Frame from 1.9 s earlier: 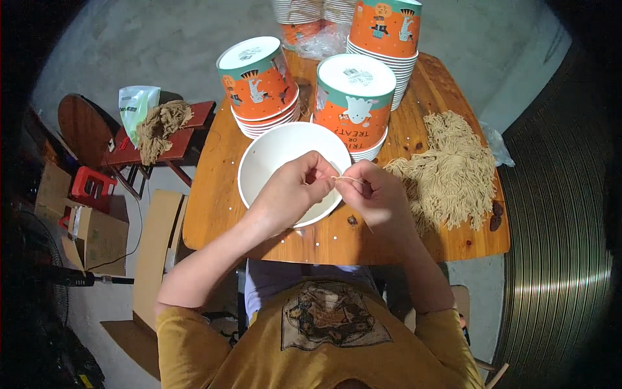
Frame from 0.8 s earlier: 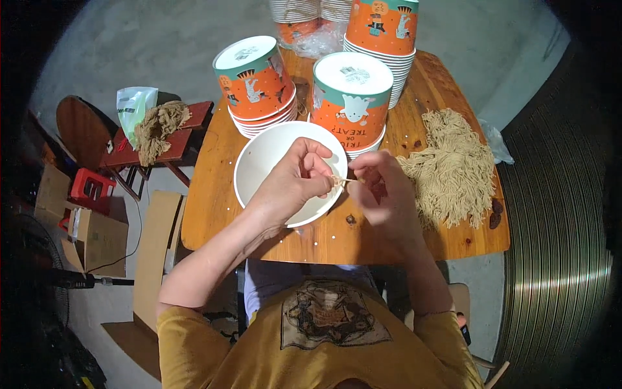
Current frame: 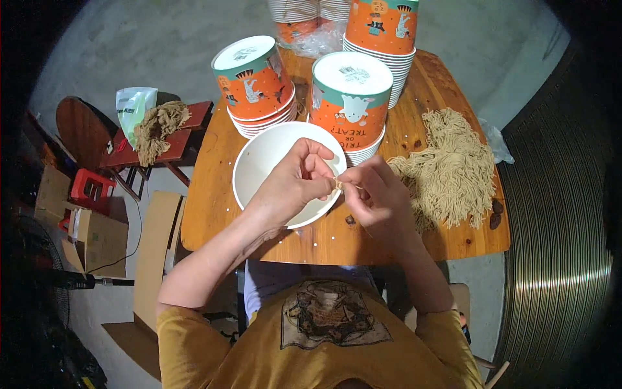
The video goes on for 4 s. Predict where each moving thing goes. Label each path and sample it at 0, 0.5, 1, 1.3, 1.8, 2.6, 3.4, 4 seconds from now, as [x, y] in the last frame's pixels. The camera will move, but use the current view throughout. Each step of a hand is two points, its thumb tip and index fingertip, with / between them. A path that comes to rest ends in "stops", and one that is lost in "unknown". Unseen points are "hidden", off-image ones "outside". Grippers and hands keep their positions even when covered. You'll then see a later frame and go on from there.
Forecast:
orange paper bucket with white inside: [287, 174] [287, 175] [289, 175] [290, 175] [288, 175] [289, 174] [302, 167] [294, 172]
piece of tan twine: [340, 183] [340, 183] [348, 185] [346, 186] [344, 182] [350, 185] [352, 192] [304, 173]
left hand: [333, 188]/[330, 159] [333, 185]/[331, 159] [342, 191]/[339, 160] [340, 192]/[344, 160] [338, 190]/[340, 160] [335, 185]/[331, 184] [311, 225]/[303, 212] [297, 194]/[289, 201]
right hand: [350, 186]/[350, 178] [347, 187]/[351, 182] [349, 185]/[354, 179] [348, 187]/[353, 188] [351, 182]/[351, 180] [353, 184]/[356, 180] [368, 184]/[373, 180] [303, 170]/[311, 166]

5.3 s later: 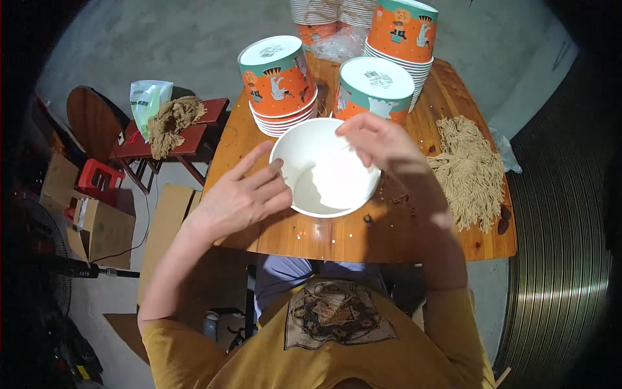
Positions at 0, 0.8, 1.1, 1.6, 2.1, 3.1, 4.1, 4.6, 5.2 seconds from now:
orange paper bucket with white inside: [325, 169] [295, 146] [299, 146] [297, 146] [303, 145] [293, 149] [295, 151] [285, 155] [266, 156]
piece of tan twine: hidden [353, 145] [343, 146] [341, 147] [343, 154] [334, 148] [322, 148] [339, 128] [286, 147]
left hand: [272, 196]/[278, 190] [322, 174]/[314, 156] [334, 181]/[331, 148] [347, 178]/[341, 172] [347, 174]/[347, 157] [319, 169]/[320, 150] [316, 171]/[321, 157] [298, 146]/[299, 143] [268, 138]/[273, 129]
right hand: [349, 135]/[344, 139] [410, 144]/[398, 146] [348, 185]/[350, 189] [345, 190]/[344, 186] [355, 182]/[349, 178] [349, 171]/[348, 165] [336, 168]/[341, 168] [341, 170]/[345, 164] [460, 345]/[468, 339]

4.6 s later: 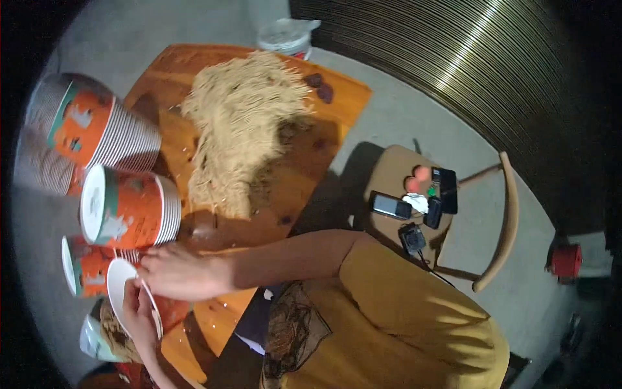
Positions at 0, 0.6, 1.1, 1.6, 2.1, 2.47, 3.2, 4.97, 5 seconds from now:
piece of tan twine: [129, 254] [146, 282] [145, 283] [146, 283] [145, 277] [145, 271] [146, 270] [150, 280] [150, 280]
left hand: [139, 288]/[139, 282] [133, 298]/[129, 285] [125, 300]/[118, 289] [126, 300]/[119, 288] [136, 305]/[134, 296] [151, 286]/[154, 287] [145, 281]/[152, 283] [146, 280]/[150, 273] [146, 280]/[151, 273]
right hand: [154, 285]/[152, 276] [441, 181]/[442, 169] [435, 185]/[435, 174] [433, 183]/[432, 174] [427, 113]/[423, 104] [204, 253]/[187, 244] [171, 262]/[171, 264] [141, 270]/[147, 268] [139, 272]/[145, 269]

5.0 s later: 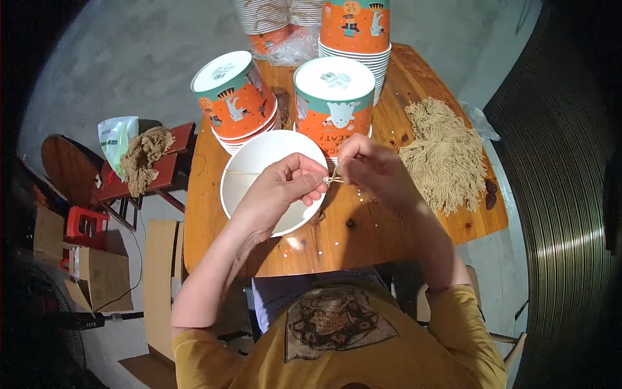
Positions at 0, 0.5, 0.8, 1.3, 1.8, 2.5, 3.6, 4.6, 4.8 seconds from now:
orange paper bucket with white inside: [272, 183] [272, 183] [274, 186] [283, 191] [292, 196] [287, 199] [292, 196] stops
piece of tan twine: [328, 179] [327, 180] [326, 187] [320, 189] [328, 194] [325, 185] [343, 167] [332, 165] [333, 160]
left hand: [320, 173]/[325, 175] [321, 177]/[321, 182] [320, 187]/[319, 193] [328, 195]/[324, 201] [327, 218]/[328, 220] [340, 207]/[346, 210] [326, 195]/[321, 202] [346, 192]/[350, 198] [344, 191]/[349, 198]
right hand: [343, 167]/[342, 170] [325, 164]/[324, 169] [332, 182]/[334, 188] [327, 192]/[333, 194] [347, 165]/[343, 175] [307, 156]/[306, 154] [354, 175]/[338, 181] [331, 157]/[319, 156] [352, 165]/[347, 170]

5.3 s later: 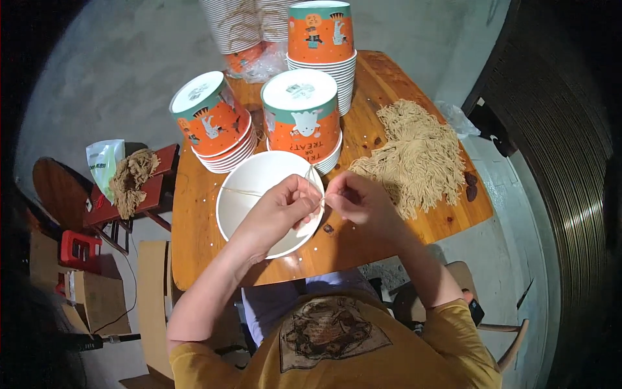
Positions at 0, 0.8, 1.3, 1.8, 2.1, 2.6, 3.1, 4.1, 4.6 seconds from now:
orange paper bucket with white inside: [269, 204] [264, 205] [273, 204] [277, 205] [290, 201] [277, 207] [279, 205] stops
piece of tan twine: [311, 179] [309, 177] [325, 195] [313, 201] [326, 203] [329, 190] [326, 199] hidden hidden
left hand: [313, 201]/[316, 200] [308, 194]/[306, 191] [321, 203]/[323, 193] [311, 209]/[311, 203] [327, 196]/[318, 201] [321, 199]/[323, 199] [325, 207]/[323, 197] [308, 203]/[300, 176] [310, 208]/[307, 182]
right hand: [327, 201]/[328, 199] [330, 205]/[327, 208] [336, 187]/[335, 191] [321, 194]/[324, 193] [327, 189]/[327, 188] [334, 215]/[338, 213] [341, 211]/[344, 204] [316, 203]/[317, 190] [311, 200]/[324, 193]

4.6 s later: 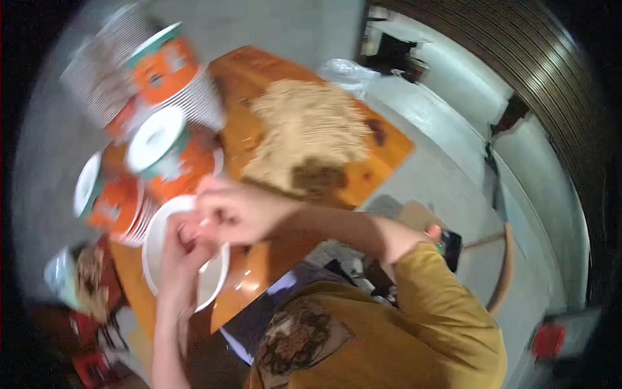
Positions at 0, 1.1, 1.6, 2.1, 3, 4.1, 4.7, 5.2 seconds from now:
orange paper bucket with white inside: [186, 253] [182, 258] [180, 267] [177, 279] [173, 279] [175, 277] stops
piece of tan twine: hidden [222, 234] [211, 241] [188, 256] [195, 267] [190, 257] [184, 251] [186, 251]
left hand: [212, 244]/[197, 221] [226, 248]/[209, 222] [218, 263]/[204, 231] [211, 295]/[195, 248] [200, 284]/[185, 249] [202, 289]/[191, 258] [209, 282]/[207, 281] [206, 278]/[203, 274]
right hand: [205, 238]/[214, 224] [233, 227]/[224, 226] [221, 237]/[209, 236] [206, 230]/[197, 233] [211, 261]/[200, 260] [213, 271]/[212, 263] stops

